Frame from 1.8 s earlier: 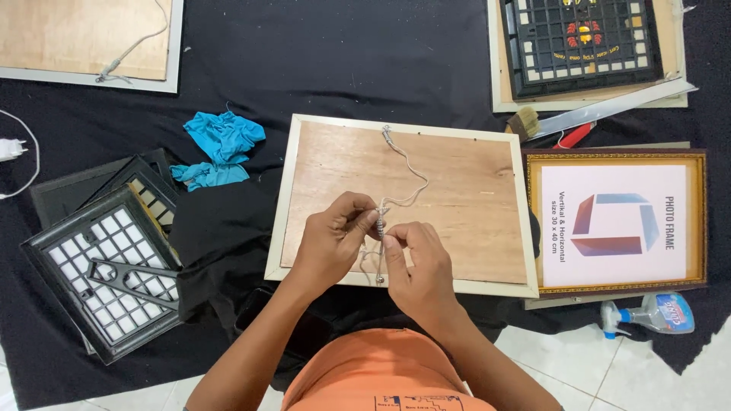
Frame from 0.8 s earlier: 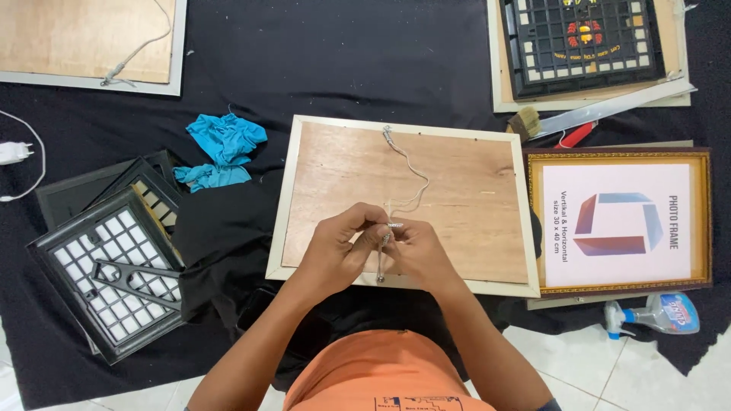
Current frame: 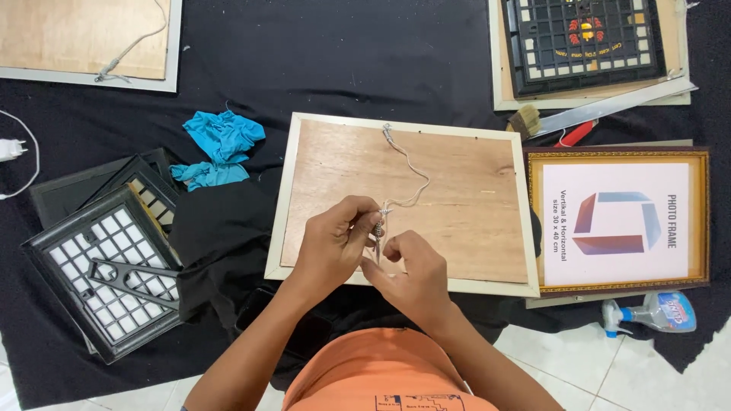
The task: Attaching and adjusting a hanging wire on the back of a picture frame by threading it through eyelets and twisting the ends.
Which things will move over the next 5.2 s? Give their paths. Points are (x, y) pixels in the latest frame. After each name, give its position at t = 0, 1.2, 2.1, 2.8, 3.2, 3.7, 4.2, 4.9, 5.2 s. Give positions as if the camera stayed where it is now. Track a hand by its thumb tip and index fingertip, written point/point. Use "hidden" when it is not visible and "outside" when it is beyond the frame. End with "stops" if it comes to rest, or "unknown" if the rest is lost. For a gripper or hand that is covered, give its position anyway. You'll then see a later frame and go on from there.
left hand: (376, 215)/(381, 215) (375, 222)/(379, 222) (369, 215)/(373, 214) (374, 226)/(379, 224) (376, 229)/(381, 231) (371, 224)/(376, 222) (364, 220)/(369, 218) stops
right hand: (362, 256)/(386, 255) (377, 242)/(376, 242) (380, 246)/(372, 241) (382, 245)/(372, 239) (381, 240)/(383, 233) (381, 243)/(394, 242) (380, 245)/(377, 246) (358, 272)/(362, 252) (372, 253)/(367, 252)

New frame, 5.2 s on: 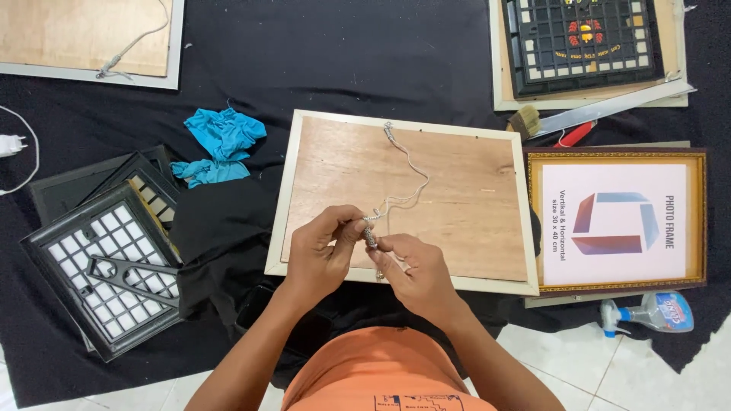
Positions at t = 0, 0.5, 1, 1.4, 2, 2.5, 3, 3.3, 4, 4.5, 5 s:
left hand: (362, 221)/(367, 218) (366, 229)/(376, 230) (367, 228)/(374, 224) (368, 228)/(373, 224) (371, 231)/(379, 230) (368, 228)/(375, 229) (363, 222)/(367, 219) (365, 223)/(369, 218) (368, 225)/(371, 221) (370, 226)/(373, 223) (363, 221)/(367, 218)
right hand: (371, 252)/(366, 251) (375, 248)/(376, 250) (374, 248)/(369, 246) (359, 274)/(366, 266) (380, 253)/(380, 249) (377, 256)/(367, 248) (375, 259)/(370, 244) (386, 252)/(379, 247) (383, 247)/(382, 241) (361, 280)/(368, 260) (379, 252)/(375, 251)

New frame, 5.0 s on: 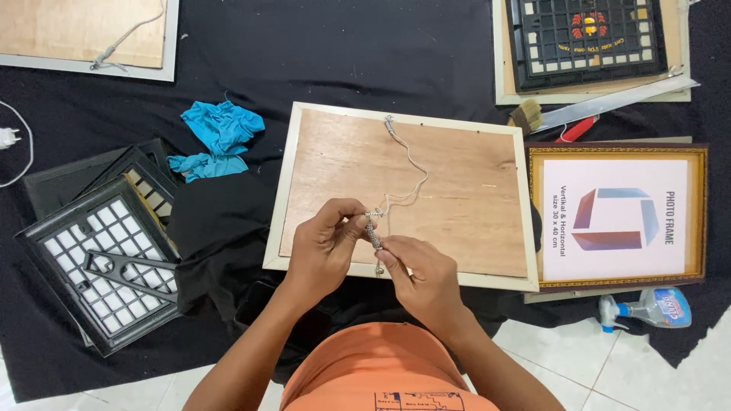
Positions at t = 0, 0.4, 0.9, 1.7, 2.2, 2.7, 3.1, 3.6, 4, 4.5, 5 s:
gray hanging wire: (388, 200) (390, 200) (388, 200) (387, 200) (387, 200) (389, 204) (386, 200) (387, 196) (385, 201) (399, 206) (407, 203)
left hand: (364, 218)/(368, 215) (369, 223)/(375, 221) (366, 221)/(372, 218) (364, 215)/(368, 210) (370, 224)/(374, 220) (375, 235)/(378, 229) (366, 233)/(368, 221) (362, 229)/(364, 219) (367, 234)/(366, 229) (378, 238)/(379, 236) (385, 243)/(386, 239)
right hand: (379, 249)/(376, 248) (397, 239)/(389, 243) (383, 244)/(379, 242) (378, 251)/(377, 246) (383, 272)/(384, 279) (377, 266)/(371, 263) (379, 286)/(364, 274) (375, 296)/(362, 261) (375, 291)/(364, 277) (394, 237)/(388, 236) (406, 211)/(395, 231)

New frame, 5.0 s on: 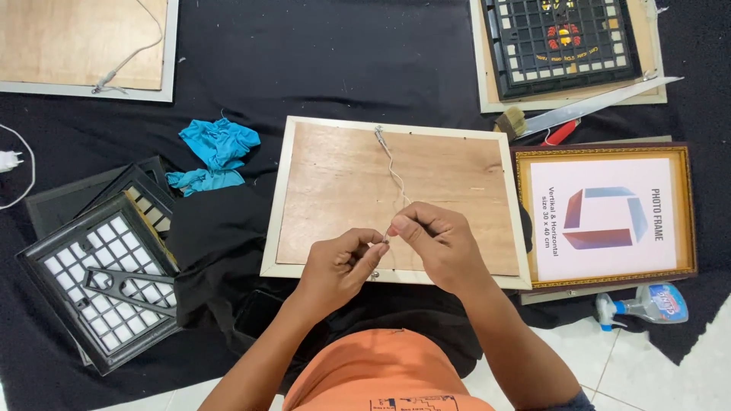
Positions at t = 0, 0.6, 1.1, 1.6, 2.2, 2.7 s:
white picture frame with plywood back: (396, 201) (396, 201) (396, 201) (396, 201) (409, 196) (409, 232)
gray hanging wire: (402, 211) (473, 176) (468, 171) (337, 178) (334, 141) (334, 141)
left hand: (381, 247)/(382, 244) (381, 257)/(375, 256) (377, 264)/(373, 265) (282, 203)/(273, 206) (309, 164)/(274, 150) (290, 169)/(279, 154)
right hand: (398, 214)/(389, 233) (535, 150)/(518, 158) (497, 123)/(487, 126) (487, 194)/(507, 183) (494, 208)/(523, 202) (501, 234)/(524, 227)

